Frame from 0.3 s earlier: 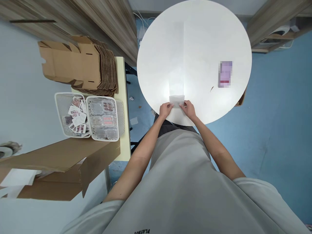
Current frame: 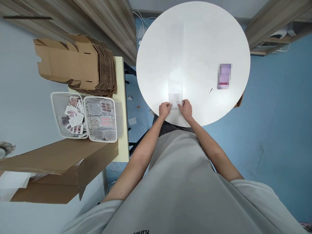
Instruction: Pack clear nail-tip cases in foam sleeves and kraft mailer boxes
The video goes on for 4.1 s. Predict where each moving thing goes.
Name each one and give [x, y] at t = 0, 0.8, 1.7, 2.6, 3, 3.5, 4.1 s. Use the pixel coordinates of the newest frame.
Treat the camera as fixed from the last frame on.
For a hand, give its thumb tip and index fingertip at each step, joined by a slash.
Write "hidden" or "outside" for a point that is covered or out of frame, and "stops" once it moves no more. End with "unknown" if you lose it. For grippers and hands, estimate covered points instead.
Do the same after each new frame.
white foam sleeve with nail-tip case: [176, 72] [178, 73] [171, 78] [176, 85] [182, 87] [183, 89] [177, 90]
left hand: [171, 104]/[172, 106] [174, 111]/[178, 102] [174, 103]/[171, 104] [174, 113]/[174, 109] [173, 107]/[172, 110] [174, 112]/[180, 103] [174, 108]/[174, 109]
right hand: [179, 103]/[181, 100] [178, 111]/[177, 102] [177, 103]/[177, 100] [179, 113]/[177, 109] [180, 105]/[181, 103] [179, 112]/[178, 104] [180, 109]/[179, 105]

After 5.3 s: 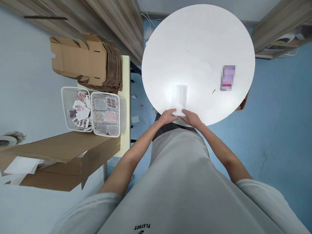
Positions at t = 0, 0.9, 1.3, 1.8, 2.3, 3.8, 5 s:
white foam sleeve with nail-tip case: [179, 101] [179, 98] [178, 106] [179, 103] [176, 104] hidden [156, 84]
left hand: [176, 116]/[177, 110] [176, 111]/[179, 101] [176, 117]/[176, 108] [175, 103]/[174, 106] [175, 107]/[174, 108] [131, 72]/[130, 68] [103, 72]/[105, 74]
right hand: [181, 117]/[181, 111] [181, 109]/[179, 102] [180, 116]/[180, 109] [182, 100]/[182, 99] [181, 103]/[181, 103] unknown

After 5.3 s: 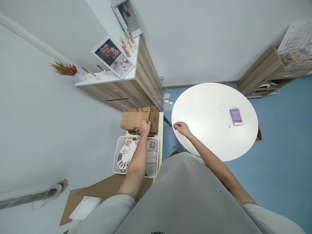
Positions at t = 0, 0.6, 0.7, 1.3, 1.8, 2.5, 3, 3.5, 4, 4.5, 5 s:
kraft mailer box: [136, 119] [172, 99] [186, 104] [214, 127] [210, 128] [209, 130] [209, 131] [209, 130] [210, 129] [213, 131] [209, 131]
left hand: [148, 121]/[149, 123] [169, 114]/[170, 111] [181, 118]/[184, 114] [205, 141]/[208, 142] [203, 143]/[206, 144] [197, 136]/[192, 131] [201, 136]/[200, 136] [200, 136]/[200, 135] [200, 139]/[198, 131] [201, 139]/[199, 131] [208, 144]/[202, 129]
right hand: [174, 125]/[173, 127] [194, 117]/[191, 119] [203, 115]/[199, 117] [229, 135]/[227, 135] [214, 130]/[215, 126] [211, 143]/[213, 130] [210, 145]/[213, 131] [211, 144]/[213, 131] [220, 138]/[224, 132] [224, 134]/[224, 132] [215, 138]/[215, 130]

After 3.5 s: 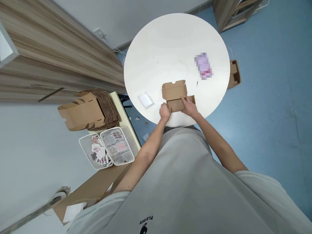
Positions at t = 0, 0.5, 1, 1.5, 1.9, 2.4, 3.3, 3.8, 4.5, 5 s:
white foam sleeve with nail-tip case: [146, 100] [146, 100] [146, 100] [146, 100] [146, 100] [146, 100] [146, 100] [144, 98] [159, 99] [179, 106]
left hand: [168, 107]/[168, 106] [168, 110]/[164, 101] [169, 110]/[166, 101] [177, 113]/[168, 98] [178, 115]/[171, 98] [177, 115]/[171, 99] [168, 110]/[169, 108] [150, 100]/[143, 99] [159, 102]/[156, 97] [176, 107]/[175, 106]
right hand: [182, 111]/[181, 96] [188, 102]/[192, 93] [192, 96]/[194, 93] [182, 104]/[183, 94] [193, 101]/[194, 95] [187, 107]/[188, 107] [187, 106]/[188, 109] [188, 102]/[192, 109] [181, 105]/[184, 96] [182, 106]/[183, 105]

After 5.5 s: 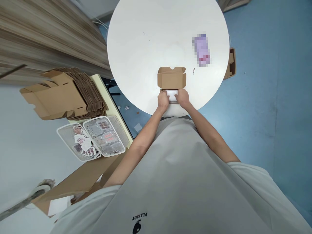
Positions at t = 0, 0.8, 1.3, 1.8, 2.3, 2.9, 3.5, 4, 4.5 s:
kraft mailer box: [172, 86] [172, 86] [172, 95] [173, 102] [173, 99] [171, 96] [172, 96] [168, 95] [169, 96]
left hand: [167, 96]/[169, 96] [162, 79]/[161, 80] [161, 97]/[162, 89] [166, 111]/[164, 98] [162, 105]/[164, 97] [160, 98]/[161, 94] [160, 99]/[160, 93] [156, 100]/[158, 93] [156, 99]/[158, 94]

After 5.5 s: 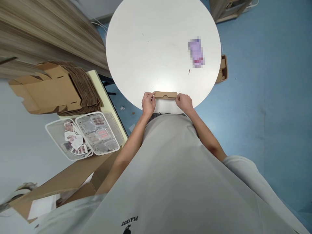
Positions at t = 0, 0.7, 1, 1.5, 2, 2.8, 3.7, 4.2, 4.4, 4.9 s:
kraft mailer box: [166, 96] [167, 94] [168, 95] [167, 95] [166, 93] [189, 90] [219, 81] [222, 64] stops
left hand: [153, 97]/[156, 92] [157, 96]/[158, 96] [158, 98]/[158, 95] [159, 97]/[155, 94] [158, 99]/[156, 96] [191, 110]/[186, 104] [243, 82]/[238, 76] [237, 84]/[234, 80] [228, 87]/[228, 82] [183, 109]/[185, 107]
right hand: [177, 98]/[177, 101] [177, 95]/[179, 97] [178, 89]/[179, 91] [177, 90]/[179, 89] [178, 96]/[178, 93] [214, 108]/[211, 101] [263, 77]/[258, 74] [253, 74]/[245, 74] [242, 76]/[234, 76] [192, 107]/[188, 103]

